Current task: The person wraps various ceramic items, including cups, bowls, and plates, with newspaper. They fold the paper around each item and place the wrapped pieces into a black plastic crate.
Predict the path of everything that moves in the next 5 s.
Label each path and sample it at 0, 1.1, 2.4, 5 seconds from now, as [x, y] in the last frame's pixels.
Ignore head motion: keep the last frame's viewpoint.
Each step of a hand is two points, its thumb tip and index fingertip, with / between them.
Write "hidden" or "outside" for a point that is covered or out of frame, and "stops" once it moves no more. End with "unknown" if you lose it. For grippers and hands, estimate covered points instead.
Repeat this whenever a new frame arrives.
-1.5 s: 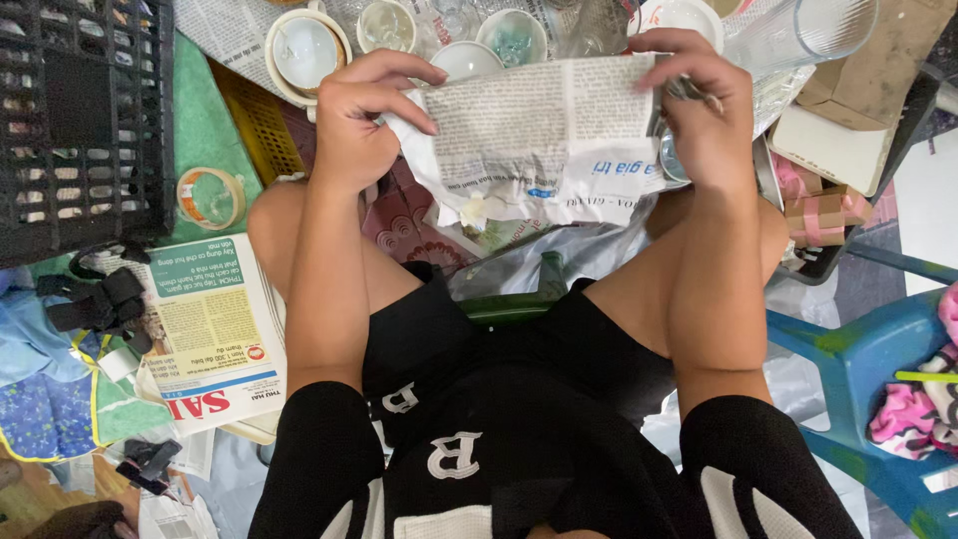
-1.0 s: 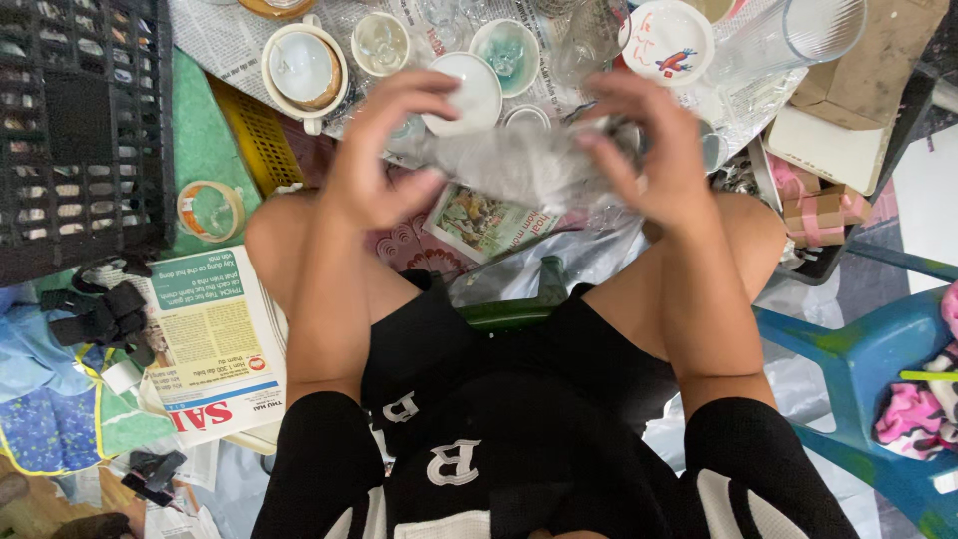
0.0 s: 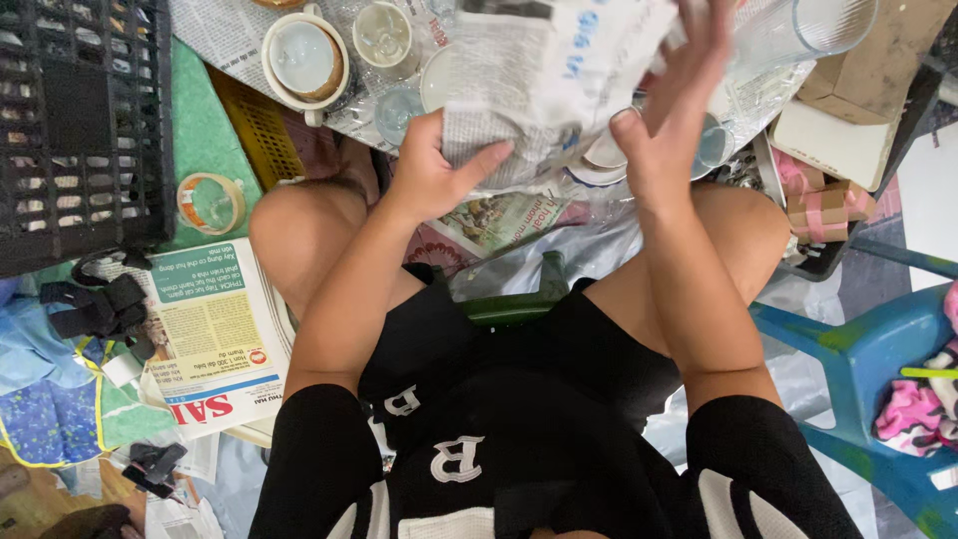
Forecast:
newspaper sheet with blue 'giá trị' headline: [539, 82] [530, 145] [530, 131] hidden
left hand: [508, 151]/[504, 128] [444, 135]/[471, 141] [495, 132]/[497, 113] unknown
right hand: [607, 127]/[698, 11] [555, 134]/[567, 84] [547, 131]/[549, 108] [390, 260]/[365, 235]

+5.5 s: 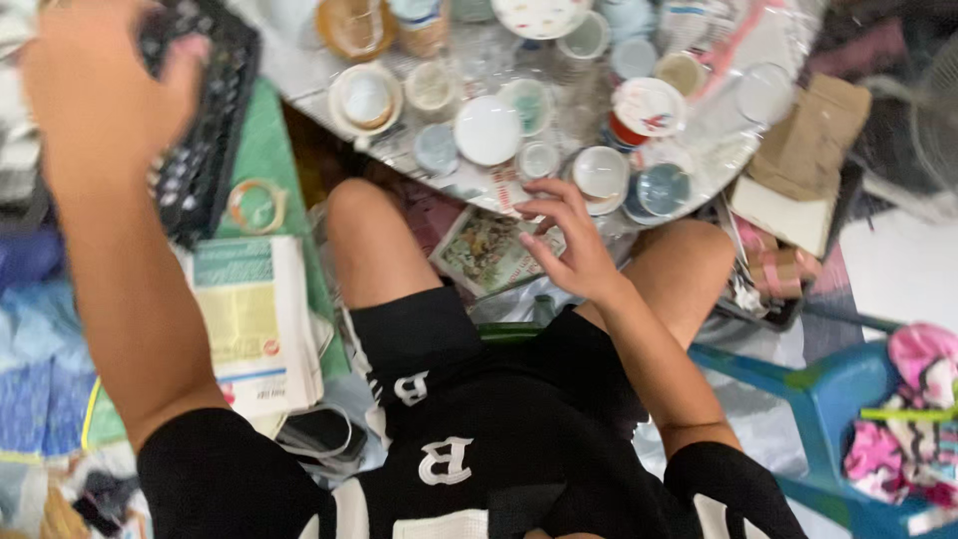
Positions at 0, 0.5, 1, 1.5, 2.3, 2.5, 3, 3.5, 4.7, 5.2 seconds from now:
newspaper sheet with photo and blue 'Xây dựng' headline: [693, 24] [693, 24] [669, 62] [695, 26] [543, 145] [523, 143] [539, 156] [466, 143] [426, 132] [442, 130]
left hand: [185, 73]/[153, 44] [621, 193]/[646, 167] [607, 220]/[639, 186] [593, 198]/[609, 169] [500, 130]/[540, 128] [469, 132]/[512, 118] [488, 175]/[519, 154] [433, 163]/[409, 131] [350, 93]/[376, 67] [386, 99]/[408, 78]
right hand: [524, 238]/[521, 206] [756, 48]/[762, 28] [669, 71]/[697, 48] [702, 56]/[711, 14] [569, 210]/[576, 164] [555, 232]/[568, 200] [568, 187]/[583, 160] [591, 182]/[601, 150] unknown

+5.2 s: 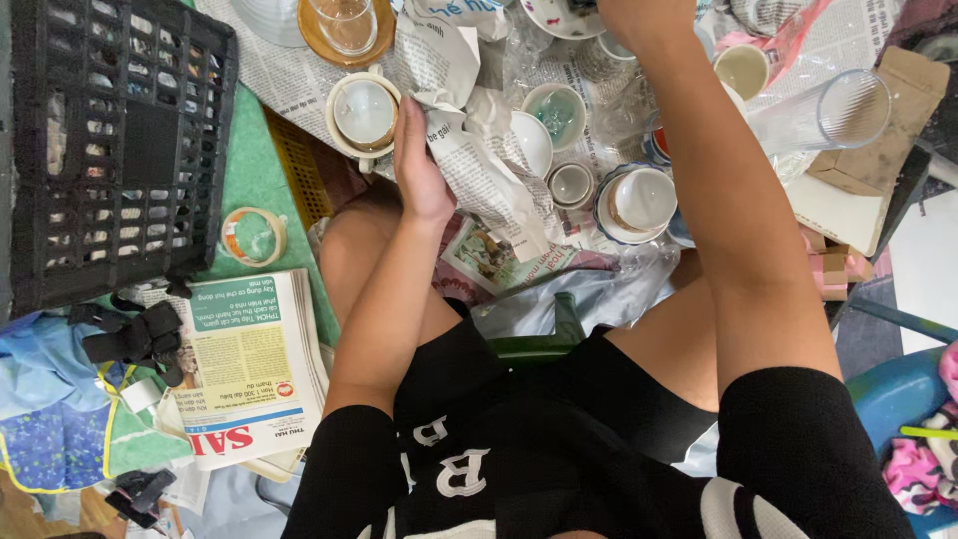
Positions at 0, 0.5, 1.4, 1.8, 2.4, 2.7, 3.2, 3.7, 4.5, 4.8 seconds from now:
newspaper sheet with photo and blue 'Xây dựng' headline: [467, 132] [491, 130] [594, 221] [590, 229] [570, 191] [597, 204] [600, 215] [610, 208] [579, 222] [571, 226]
left hand: [404, 106]/[427, 74] [424, 107]/[452, 75] [529, 146]/[527, 141] [546, 154]/[548, 150] [500, 121]/[503, 118] [523, 144]/[516, 136] [503, 172]/[526, 176] [515, 194]/[542, 171] [562, 208]/[545, 188] [561, 191]/[541, 186]

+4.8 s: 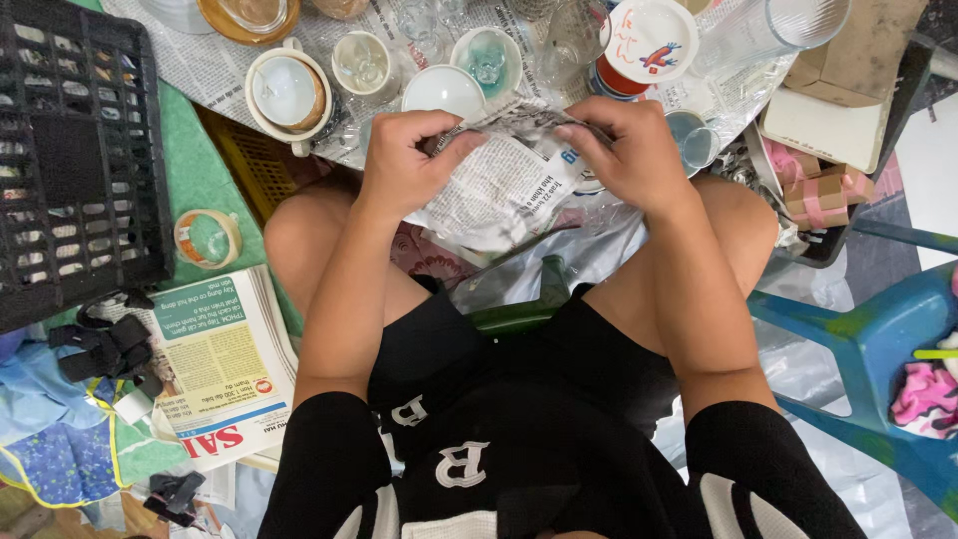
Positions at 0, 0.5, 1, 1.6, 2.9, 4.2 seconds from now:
newspaper sheet with photo and blue 'Xây dựng' headline: [501, 177] [531, 195] [519, 140] [527, 161] [522, 126] [517, 146]
left hand: [482, 140]/[462, 138] [507, 168]/[493, 163] [486, 137]/[473, 132] [462, 132]/[473, 124] [492, 132]/[490, 107] [491, 138]/[499, 116]
right hand: [558, 134]/[566, 124] [575, 116]/[568, 106] [550, 138]/[591, 46] [557, 128]/[565, 97] [540, 142]/[559, 73] [529, 139]/[529, 113]

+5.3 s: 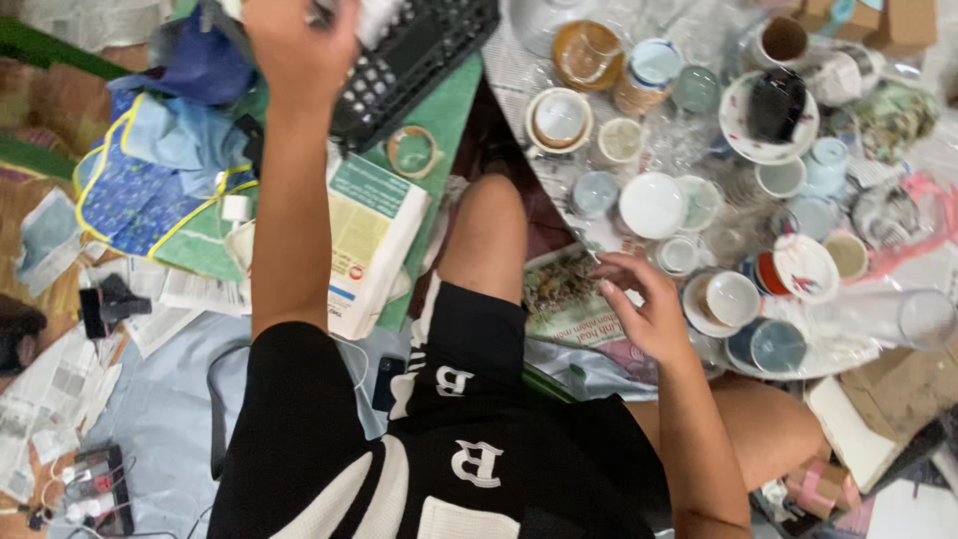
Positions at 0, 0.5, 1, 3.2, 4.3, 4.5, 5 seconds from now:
newspaper sheet with blue 'môn học' headline: [889, 219] [889, 219] [889, 219] [949, 234] [683, 248] [696, 246] [673, 246]
right hand: [603, 285]/[601, 255] [537, 297]/[530, 266] [604, 300]/[604, 260] outside [883, 270]/[909, 214] [771, 288]/[800, 260] [715, 343]/[723, 318]

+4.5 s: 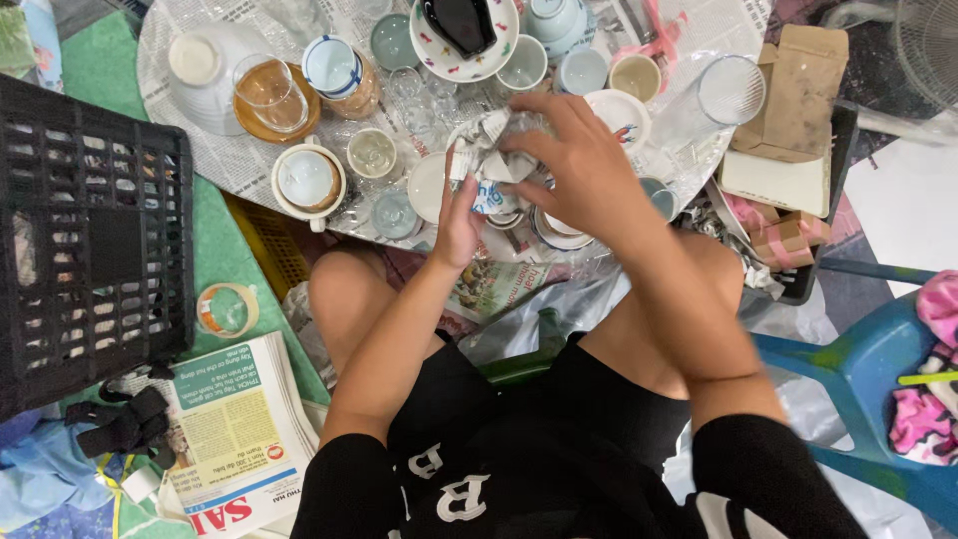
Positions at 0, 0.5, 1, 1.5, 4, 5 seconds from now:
newspaper sheet with blue 'môn học' headline: [491, 162] [474, 178] [492, 192] [483, 180] [526, 157] [510, 178]
left hand: [468, 180]/[464, 140] [421, 183]/[464, 163] [442, 191]/[476, 167] [419, 182]/[464, 152] [462, 171]/[469, 152] [451, 200]/[443, 155]
right hand: [524, 188]/[513, 154] [508, 283]/[499, 257] [532, 210]/[534, 201] [519, 204]/[514, 193] [804, 17]/[809, 10] [566, 156]/[573, 173]

